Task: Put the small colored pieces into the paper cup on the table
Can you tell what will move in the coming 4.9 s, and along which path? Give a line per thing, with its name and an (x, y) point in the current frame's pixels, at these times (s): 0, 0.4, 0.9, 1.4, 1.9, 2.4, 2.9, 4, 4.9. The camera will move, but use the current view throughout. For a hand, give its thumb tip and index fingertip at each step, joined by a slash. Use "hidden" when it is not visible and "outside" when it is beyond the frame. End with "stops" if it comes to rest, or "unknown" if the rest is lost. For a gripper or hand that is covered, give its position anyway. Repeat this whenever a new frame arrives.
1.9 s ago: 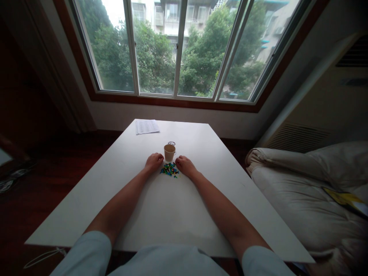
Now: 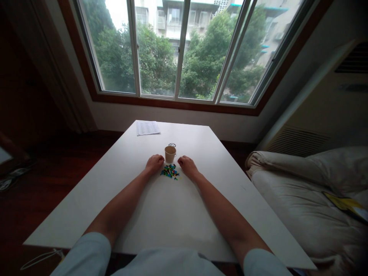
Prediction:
small colored piece: (178, 161) (179, 152) (167, 149) hidden hidden hidden hidden hidden hidden
right hand: (181, 162)/(179, 163) (181, 152)/(179, 152) (170, 150)/(168, 151) (170, 151)/(168, 152) (173, 161)/(171, 162) (175, 165)/(170, 164) (174, 165)/(171, 164) stops

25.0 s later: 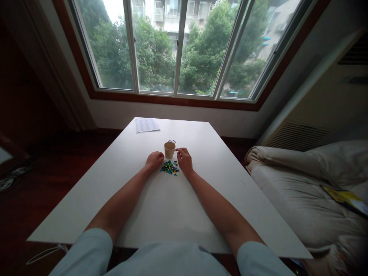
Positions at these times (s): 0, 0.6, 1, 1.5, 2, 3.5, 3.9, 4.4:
right hand: (180, 154)/(176, 150) (175, 155)/(172, 146) (178, 154)/(176, 152) (174, 161)/(177, 160) stops

